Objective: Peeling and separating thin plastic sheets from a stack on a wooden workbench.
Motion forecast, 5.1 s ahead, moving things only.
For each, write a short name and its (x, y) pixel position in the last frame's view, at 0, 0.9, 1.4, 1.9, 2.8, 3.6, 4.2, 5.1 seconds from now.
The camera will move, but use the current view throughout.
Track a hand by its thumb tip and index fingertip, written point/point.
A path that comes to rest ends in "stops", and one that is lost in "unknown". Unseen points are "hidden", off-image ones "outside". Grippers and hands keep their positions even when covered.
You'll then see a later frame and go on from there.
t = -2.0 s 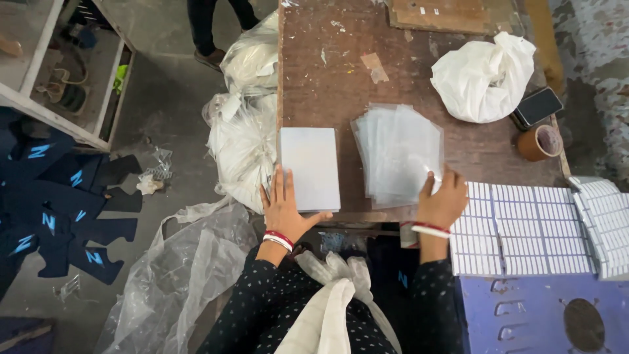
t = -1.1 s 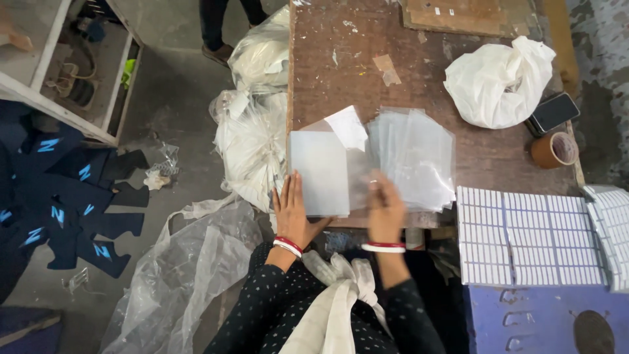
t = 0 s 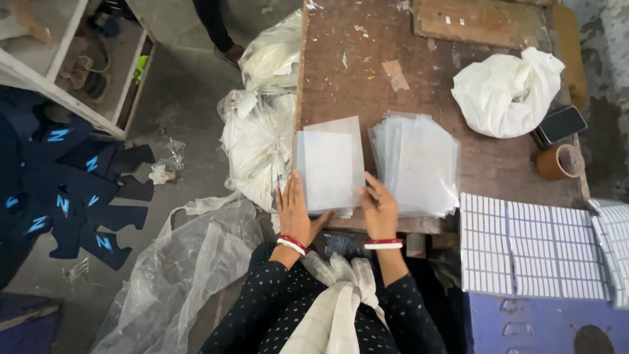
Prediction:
clear plastic sheet: (334, 163) (334, 166) (332, 167) (421, 167) hidden hidden hidden hidden
clear plastic sheet: hidden hidden hidden (326, 173) (428, 166) (424, 165) hidden hidden
clear plastic sheet: hidden hidden hidden hidden hidden (324, 168) (426, 168) hidden
left hand: (334, 211)/(293, 173) (321, 196)/(327, 188) (320, 198)/(317, 186) (311, 198)/(306, 187) (318, 197)/(305, 177) (316, 190)/(293, 168) (323, 197)/(294, 169) (323, 199)/(293, 168)
right hand: (360, 189)/(365, 174) (332, 196)/(331, 190) (336, 200)/(333, 188) (456, 194)/(463, 186) (459, 192)/(463, 183) (339, 197)/(340, 173) (360, 198)/(370, 183) (444, 187)/(448, 171)

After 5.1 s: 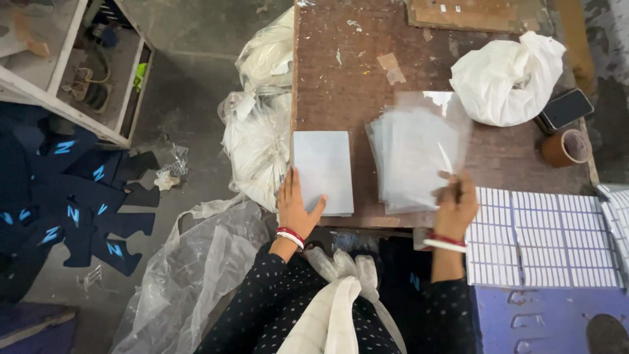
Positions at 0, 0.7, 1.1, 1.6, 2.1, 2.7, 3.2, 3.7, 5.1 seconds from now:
clear plastic sheet: (430, 148) (426, 160) (426, 160) hidden hidden hidden hidden hidden hidden
clear plastic sheet: hidden (323, 169) (332, 164) (422, 150) (429, 165) hidden hidden hidden hidden
clear plastic sheet: hidden hidden hidden hidden (321, 167) (390, 150) (432, 164) (425, 163) (423, 159)
clear plastic sheet: hidden hidden hidden hidden hidden hidden (385, 164) (337, 172) (338, 174)
left hand: (324, 198)/(293, 167) (326, 197)/(296, 166) (316, 189)/(312, 165) (337, 198)/(326, 167) (319, 196)/(302, 174) (318, 187)/(294, 165) (367, 177)/(368, 165) (320, 181)/(315, 175) (347, 182)/(345, 178)
right hand: (447, 181)/(450, 165) (342, 200)/(358, 183) (335, 203)/(338, 188) (427, 165)/(427, 153) (334, 199)/(354, 180) (420, 181)/(426, 170) (438, 185)/(445, 177) (411, 179)/(432, 158) (448, 189)/(451, 183)

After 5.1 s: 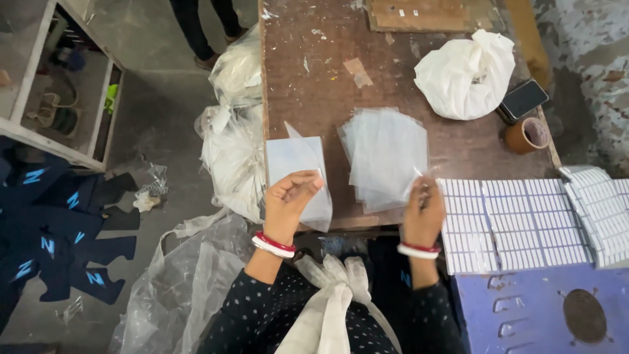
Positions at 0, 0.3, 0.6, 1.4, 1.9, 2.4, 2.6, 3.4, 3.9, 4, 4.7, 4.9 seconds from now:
clear plastic sheet: (309, 177) (373, 143) (389, 161) (389, 161) hidden hidden hidden hidden hidden hidden hidden hidden
clear plastic sheet: hidden hidden hidden (296, 176) (394, 162) (394, 162) (394, 162) hidden hidden hidden hidden hidden
clear plastic sheet: hidden hidden hidden hidden (299, 178) (297, 177) (299, 176) (302, 175) (342, 157) (418, 125) hidden hidden
clear plastic sheet: hidden hidden hidden hidden hidden hidden hidden hidden (295, 180) (297, 181) (382, 139) (397, 158)
left hand: (318, 185)/(316, 180) (337, 186)/(340, 178) (296, 189)/(285, 175) (290, 200)/(267, 178) (297, 203)/(267, 182) (287, 200)/(277, 179) (286, 194)/(277, 172) (293, 194)/(276, 169) (288, 191)/(287, 190) (284, 191)/(283, 191) (305, 190)/(307, 180) (291, 194)/(283, 181)
right hand: (417, 183)/(420, 178) (378, 180)/(379, 165) (429, 171)/(442, 160) (312, 204)/(318, 180) (427, 180)/(439, 166) (311, 211)/(328, 192) (314, 211)/(330, 191) (304, 197)/(305, 190) (375, 172)/(368, 163) (432, 163)/(430, 147) (411, 168)/(416, 154) (430, 169)/(437, 161)

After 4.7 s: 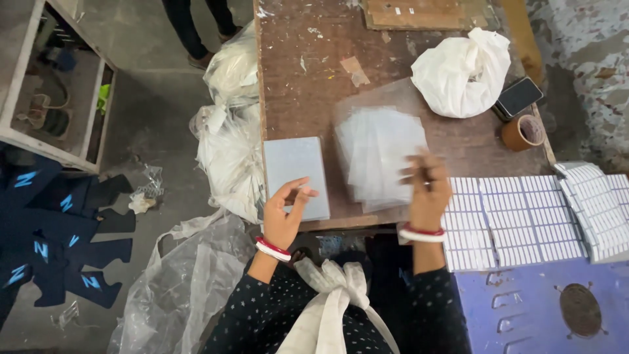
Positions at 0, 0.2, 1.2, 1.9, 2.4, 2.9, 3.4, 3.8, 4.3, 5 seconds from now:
clear plastic sheet: (381, 138) (396, 156) (386, 157) hidden hidden hidden hidden hidden hidden hidden
clear plastic sheet: hidden hidden (293, 176) (395, 155) (395, 155) hidden hidden hidden hidden hidden
clear plastic sheet: hidden hidden hidden (295, 174) (308, 170) (303, 173) (409, 142) (398, 159) hidden hidden
clear plastic sheet: hidden hidden hidden hidden hidden hidden (299, 180) (309, 185) (401, 159) (397, 160)
left hand: (305, 191)/(307, 181) (291, 194)/(283, 181) (297, 198)/(276, 180) (296, 201)/(266, 182) (294, 196)/(289, 180) (307, 198)/(297, 185) (278, 200)/(277, 191) (295, 203)/(291, 190) (292, 201)/(276, 186) (293, 206)/(268, 186)
right hand: (410, 166)/(415, 152) (429, 166)/(435, 159) (312, 204)/(312, 183) (315, 210)/(332, 189) (311, 207)/(309, 189) (316, 195)/(308, 192) (436, 165)/(432, 157) (335, 198)/(333, 208) (418, 179)/(439, 177) (313, 201)/(332, 182)

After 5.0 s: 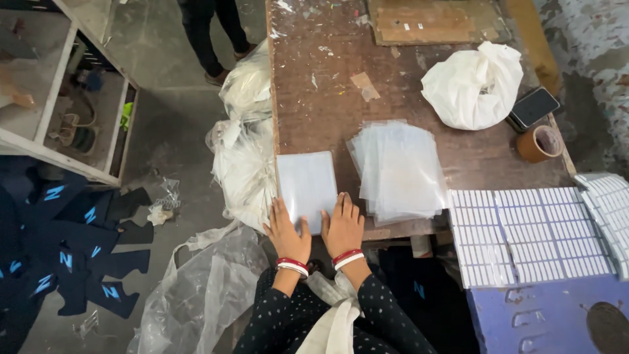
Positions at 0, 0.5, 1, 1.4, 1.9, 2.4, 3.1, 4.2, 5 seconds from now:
clear plastic sheet: (307, 189) (316, 187) (339, 170) (405, 168) hidden hidden hidden hidden hidden
clear plastic sheet: hidden hidden (312, 195) (313, 191) (323, 190) (324, 189) (404, 170) hidden hidden
clear plastic sheet: hidden hidden hidden hidden hidden hidden (317, 195) (323, 185) (400, 169)
left hand: (304, 218)/(279, 198) (297, 205)/(305, 198) (296, 210)/(288, 200) (296, 207)/(292, 196) (311, 210)/(310, 200) (313, 209)/(306, 198) (304, 210)/(299, 199) (313, 212)/(312, 204) (295, 211)/(293, 201)
right hand: (324, 213)/(343, 193) (309, 211)/(312, 201) (371, 184)/(361, 188) (387, 190)/(392, 179) (317, 217)/(320, 205) (322, 211)/(318, 207) (404, 186)/(411, 176) (319, 208)/(326, 194) (425, 176)/(432, 165)

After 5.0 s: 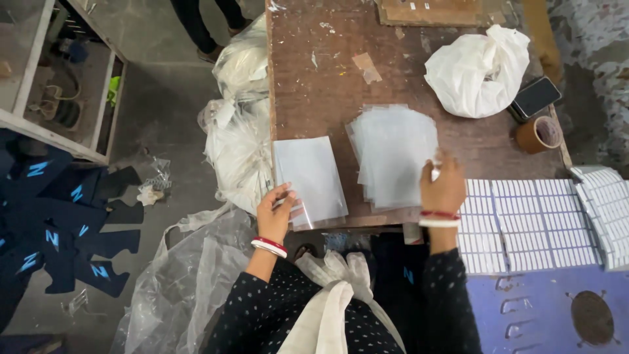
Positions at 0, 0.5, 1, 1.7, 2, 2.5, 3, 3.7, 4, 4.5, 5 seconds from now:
clear plastic sheet: (311, 183) (331, 159) (399, 157) hidden hidden hidden hidden hidden hidden hidden hidden
clear plastic sheet: hidden hidden (307, 180) (298, 181) (298, 178) (304, 184) (386, 151) (372, 161) (381, 157) (423, 153) (410, 157)
left hand: (292, 195)/(291, 185) (299, 194)/(303, 180) (288, 198)/(268, 184) (286, 200)/(275, 188) (291, 198)/(281, 188) (283, 194)/(292, 190) (287, 200)/(279, 175) (291, 195)/(292, 193) (287, 191)/(292, 198) (284, 191)/(293, 195) (289, 192)/(293, 201)
right hand: (425, 163)/(433, 151) (377, 174)/(379, 157) (345, 206)/(354, 192) (314, 208)/(333, 192) (302, 207)/(314, 187) (294, 210)/(302, 197) (419, 185)/(418, 173) (332, 192)/(343, 173) (365, 184)/(370, 163) (456, 172)/(456, 168) (286, 203)/(302, 186)

